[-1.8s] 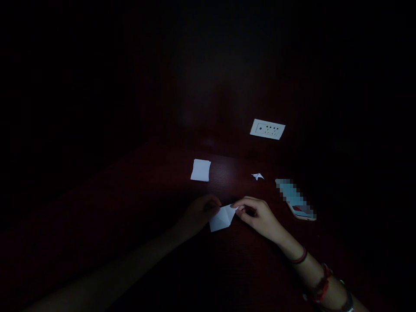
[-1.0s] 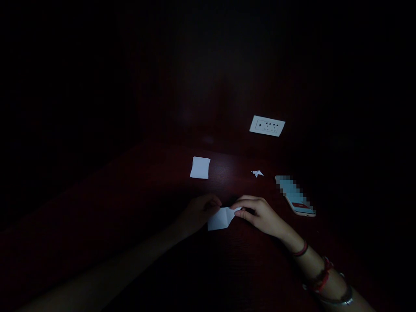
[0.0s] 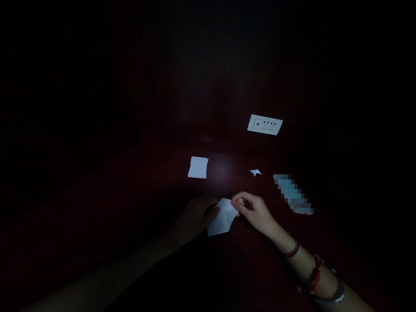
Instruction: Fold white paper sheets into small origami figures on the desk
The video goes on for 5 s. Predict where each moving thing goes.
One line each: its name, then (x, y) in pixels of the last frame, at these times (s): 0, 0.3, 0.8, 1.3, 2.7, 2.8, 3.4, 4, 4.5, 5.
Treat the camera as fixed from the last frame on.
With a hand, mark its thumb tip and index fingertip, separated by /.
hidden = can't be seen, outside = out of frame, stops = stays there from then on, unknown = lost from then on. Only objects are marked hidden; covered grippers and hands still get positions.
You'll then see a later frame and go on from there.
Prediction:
left hand: (220, 208)/(222, 208) (216, 202)/(218, 200) (214, 208)/(220, 204) (214, 200)/(217, 203) (220, 205)/(222, 207) (219, 203)/(221, 206) (217, 202)/(221, 205) (219, 203)/(222, 191) (216, 199)/(214, 186) (217, 201)/(214, 189)
right hand: (234, 203)/(232, 203) (233, 206)/(234, 189) (230, 214)/(223, 197) (233, 204)/(227, 199) (236, 211)/(233, 215) (238, 209)/(236, 213) (237, 211)/(235, 214) (231, 206)/(227, 201) (229, 214)/(222, 200) (232, 209)/(222, 207)

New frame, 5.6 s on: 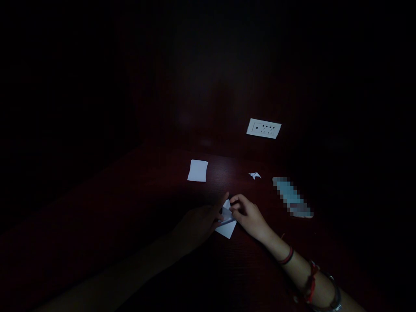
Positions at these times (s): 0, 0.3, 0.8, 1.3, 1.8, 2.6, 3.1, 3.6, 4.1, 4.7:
partly folded white paper sheet: (227, 221) (225, 223) (228, 224) (225, 228) (223, 220) (218, 217) (218, 218) (222, 218) stops
left hand: (220, 224)/(227, 196) (222, 227)/(221, 192) (224, 230)/(225, 192) (221, 221)/(221, 191) (217, 214)/(219, 189) (212, 212)/(211, 189) (215, 220)/(215, 192) (216, 220)/(220, 193) (217, 219)/(223, 194) (217, 221)/(224, 195)
right hand: (235, 211)/(230, 204) (233, 215)/(226, 197) (232, 212)/(228, 199) (229, 216)/(226, 204) (229, 208)/(231, 211) (227, 219)/(225, 196) (228, 225)/(221, 209) (228, 217)/(225, 200) stops

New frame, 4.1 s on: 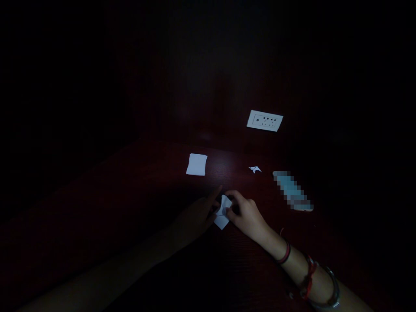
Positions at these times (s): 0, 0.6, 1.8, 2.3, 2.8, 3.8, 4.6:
left hand: (216, 213)/(222, 188) (216, 215)/(223, 189) (217, 213)/(226, 205) (218, 215)/(221, 216) (217, 210)/(221, 203) (219, 207)/(227, 205) (219, 206)/(225, 202)
right hand: (230, 211)/(224, 195) (229, 211)/(224, 194) (230, 206)/(225, 207) (225, 211)/(222, 210) (227, 209)/(222, 198) (231, 203)/(227, 205) (230, 204)/(228, 208)

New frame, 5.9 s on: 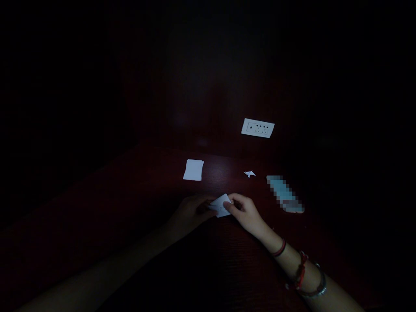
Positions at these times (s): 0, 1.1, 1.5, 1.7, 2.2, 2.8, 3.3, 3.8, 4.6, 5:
partly folded white paper sheet: (220, 206) (220, 213) (217, 213) (218, 213) (216, 216) (210, 205) (217, 211) (218, 216) (217, 213) (218, 210)
left hand: (216, 213)/(218, 201) (216, 206)/(219, 210) (212, 205)/(215, 209) (214, 206)/(218, 207) (215, 205)/(217, 208) (208, 196)/(208, 202) (212, 206)/(215, 210) (214, 209)/(216, 214) (214, 211)/(215, 214) (215, 213)/(217, 204)

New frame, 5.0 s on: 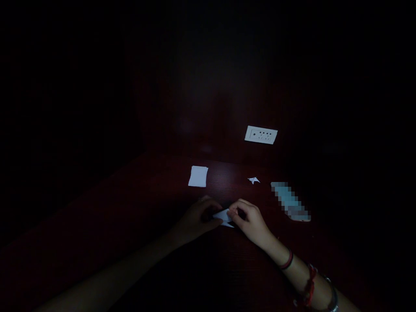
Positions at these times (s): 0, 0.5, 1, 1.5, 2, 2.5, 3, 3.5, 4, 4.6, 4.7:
partly folded white paper sheet: (224, 218) (223, 220) (226, 216) (221, 223) (223, 223) (222, 224) (226, 223) (224, 225) stops
left hand: (221, 220)/(223, 212) (217, 216)/(220, 218) (218, 213)/(221, 213) (212, 217)/(212, 219) (218, 230)/(220, 220) (212, 226)/(222, 225) (222, 234)/(227, 225) (220, 228)/(224, 222) stops
right hand: (231, 212)/(231, 216) (229, 214)/(227, 216) (231, 211)/(233, 217) (229, 219)/(226, 205) (229, 222)/(228, 219) (228, 228)/(221, 219) (231, 224)/(223, 216) (231, 223)/(224, 219) (234, 227)/(224, 224) (231, 218)/(227, 221) (229, 216)/(226, 219)

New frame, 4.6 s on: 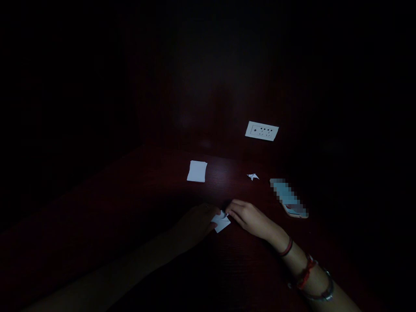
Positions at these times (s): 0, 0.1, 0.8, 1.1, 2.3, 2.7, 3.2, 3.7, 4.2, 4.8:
right hand: (231, 214)/(226, 216) (229, 212)/(225, 214) (226, 210)/(223, 213) (226, 210)/(225, 214) (230, 217)/(224, 219) (232, 220)/(222, 219) stops

